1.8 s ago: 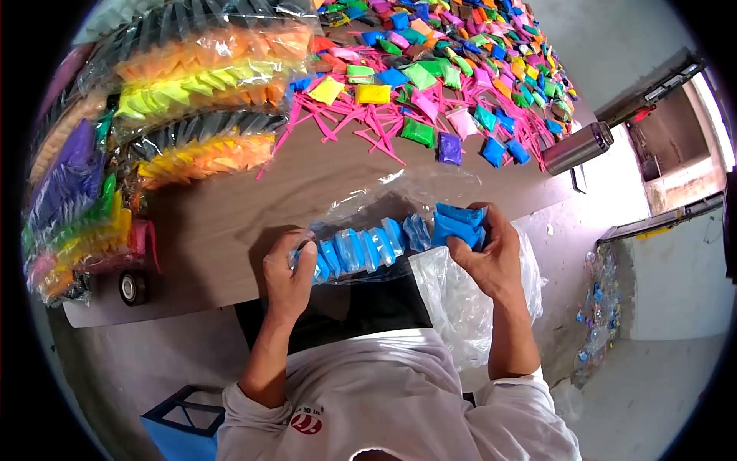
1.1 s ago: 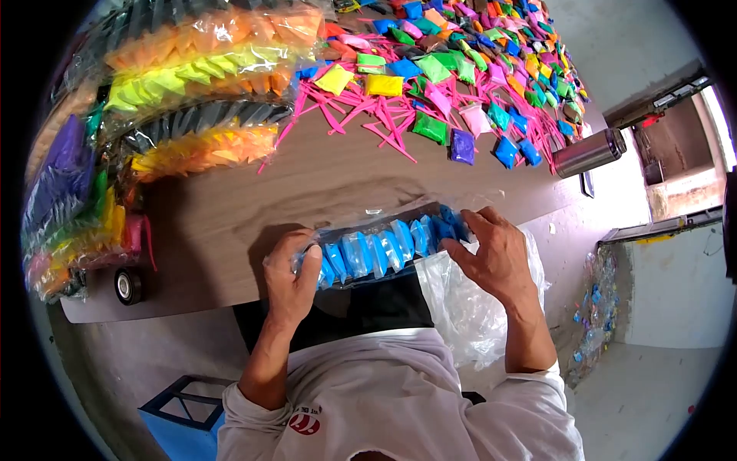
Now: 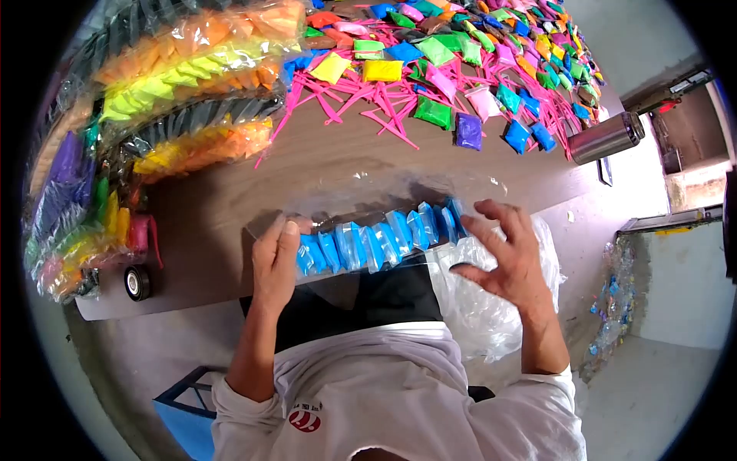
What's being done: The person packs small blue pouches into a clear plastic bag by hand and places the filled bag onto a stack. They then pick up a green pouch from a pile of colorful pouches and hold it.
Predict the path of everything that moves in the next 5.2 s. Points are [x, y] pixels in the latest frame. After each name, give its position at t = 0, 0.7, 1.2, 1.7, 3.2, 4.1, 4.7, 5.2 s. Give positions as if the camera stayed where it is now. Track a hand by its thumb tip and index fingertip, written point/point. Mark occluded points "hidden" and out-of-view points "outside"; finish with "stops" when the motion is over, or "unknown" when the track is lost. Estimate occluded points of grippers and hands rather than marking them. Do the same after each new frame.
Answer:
clear plastic bag of blue pouches: [375, 239] [349, 212] [361, 203] [362, 206] [390, 205] [366, 208] stops
handful of blue pouches: [443, 222] [412, 212] [425, 211] hidden [455, 201] hidden hidden hidden
left hand: [291, 224]/[304, 227] [262, 185]/[272, 191] [351, 195]/[341, 181] [347, 198]/[340, 190] [351, 204]/[340, 198] [343, 196]/[333, 197] [337, 193]/[328, 196] [338, 187]/[328, 197]
right hand: [456, 273]/[463, 224] [406, 202]/[401, 187] [407, 199]/[403, 189] [377, 225]/[354, 185] [451, 189]/[459, 161] [380, 199]/[382, 187] [368, 195]/[374, 195] [376, 196]/[370, 193]

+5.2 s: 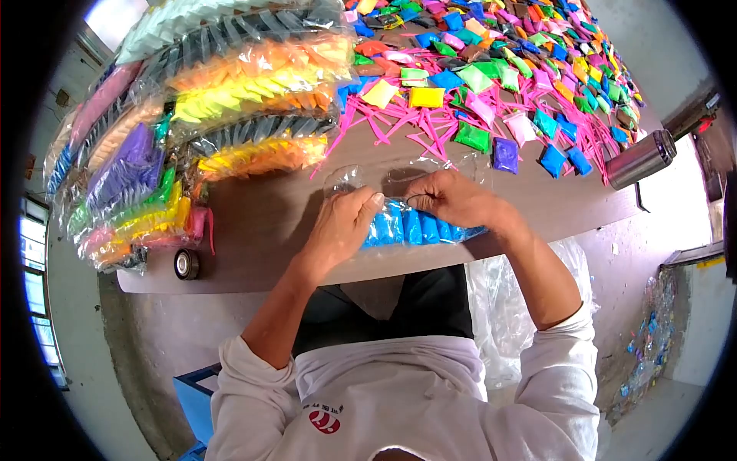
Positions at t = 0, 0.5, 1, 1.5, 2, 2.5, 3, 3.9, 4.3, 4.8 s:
handful of blue pouches: hidden hidden hidden [473, 219] [469, 218] [489, 212] [472, 218] [477, 216] [481, 217] [485, 218]
left hand: [380, 198]/[372, 207] [374, 206]/[370, 204] [382, 209]/[373, 214] [378, 208]/[365, 218] [379, 211]/[369, 218] [386, 201]/[377, 195] [398, 226]/[389, 220] [403, 225]/[387, 227] [399, 222]/[388, 222] [300, 200]/[312, 226]
right hand: [413, 208]/[408, 206] [411, 207]/[400, 208] [407, 211]/[406, 207] [462, 194]/[464, 186] [460, 193]/[459, 176] [424, 233]/[421, 214] [473, 204]/[473, 193] [409, 185]/[411, 180] [418, 221]/[416, 210] [417, 238]/[388, 225]

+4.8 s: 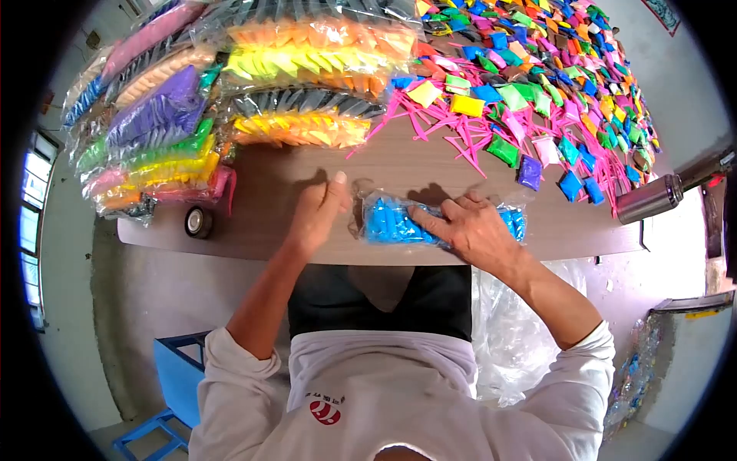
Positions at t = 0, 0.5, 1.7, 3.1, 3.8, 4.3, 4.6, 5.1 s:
handful of blue pouches: [511, 222] [511, 224] [510, 224] [508, 222] [486, 223] [503, 226] [495, 226] [495, 222]
left hand: [341, 175]/[344, 203] [387, 185]/[358, 216] [382, 189]/[357, 200] [350, 206]/[341, 222] [361, 213]/[353, 226] [351, 212]/[348, 228] [346, 199]/[345, 206] [349, 204]/[345, 206]
right hand: [445, 231]/[422, 213] [441, 232]/[412, 217] [439, 234]/[413, 217] [439, 236]/[411, 218] [486, 233]/[496, 229] [523, 208]/[525, 219] [506, 217]/[514, 221] [512, 225]/[530, 203]

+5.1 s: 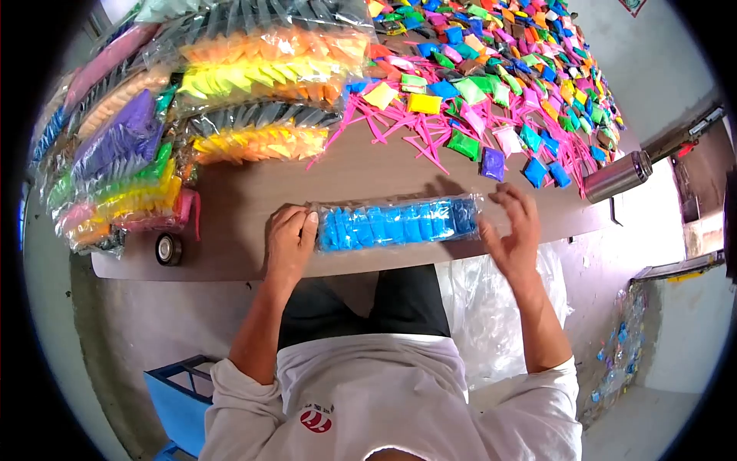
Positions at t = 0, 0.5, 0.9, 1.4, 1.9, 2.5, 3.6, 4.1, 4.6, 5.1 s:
clear plastic bag of blue pouches: [398, 224] [397, 223] [396, 223] [405, 214] [447, 146] outside outside stops
handful of blue pouches: [462, 217] [466, 215] [465, 218] [469, 211] [467, 80] outside outside stops
left hand: [313, 216]/[310, 218] [310, 215]/[306, 226] [295, 211]/[299, 225] [305, 216]/[296, 230] [314, 221]/[303, 232] [408, 176]/[396, 182] [394, 146]/[382, 158] [410, 174]/[391, 180] [413, 177]/[404, 179] [412, 181]/[403, 182]
right hand: [479, 219]/[495, 196] [405, 257]/[402, 223] [395, 255]/[395, 226] [404, 234]/[403, 216] [468, 147]/[468, 149] unknown

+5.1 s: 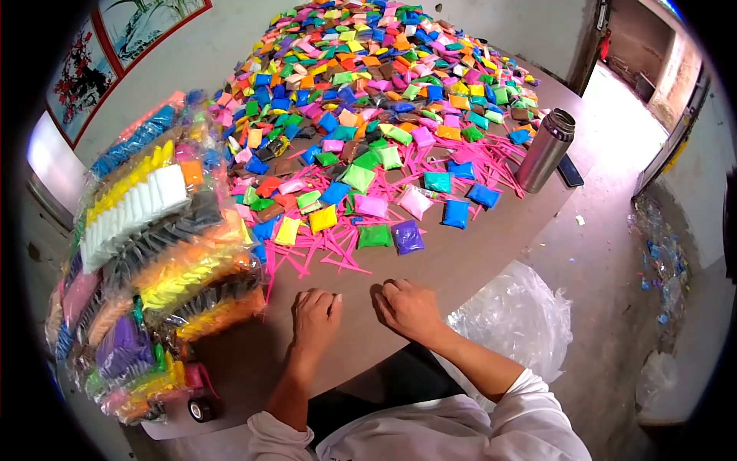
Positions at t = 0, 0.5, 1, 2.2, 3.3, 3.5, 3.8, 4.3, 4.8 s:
light green pouches: [309, 202] [309, 202] [309, 202] [309, 202] [318, 286] [303, 280] [303, 276] [299, 282] [298, 288]
left hand: [339, 299]/[333, 303] [329, 294]/[323, 301] [329, 294]/[322, 302] [321, 293]/[317, 300] [303, 290]/[315, 293] [294, 285]/[312, 284] [302, 287]/[316, 290] [309, 291]/[318, 290] [296, 285]/[313, 291]
right hand: [381, 296]/[389, 296] [379, 299]/[386, 298] [381, 290]/[385, 286] [306, 190]/[305, 182] [317, 291]/[307, 280] [310, 289]/[299, 269] [305, 275]/[305, 274] [299, 273]/[302, 281] [297, 279]/[305, 290]

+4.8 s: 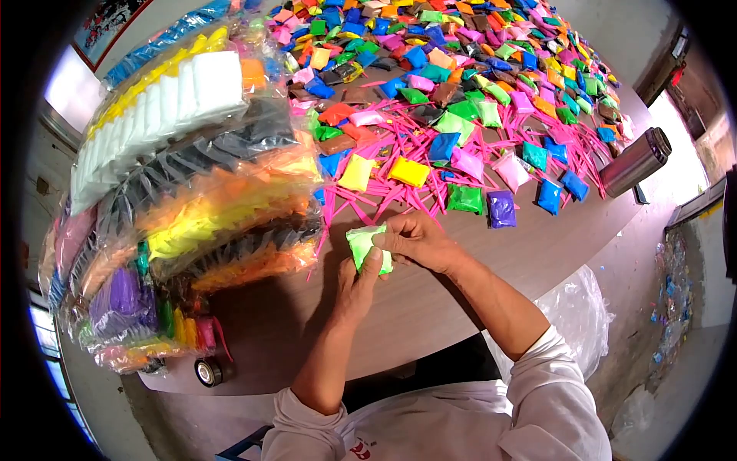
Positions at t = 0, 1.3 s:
right hand: [377, 240]/[382, 253] [419, 187]/[406, 195]

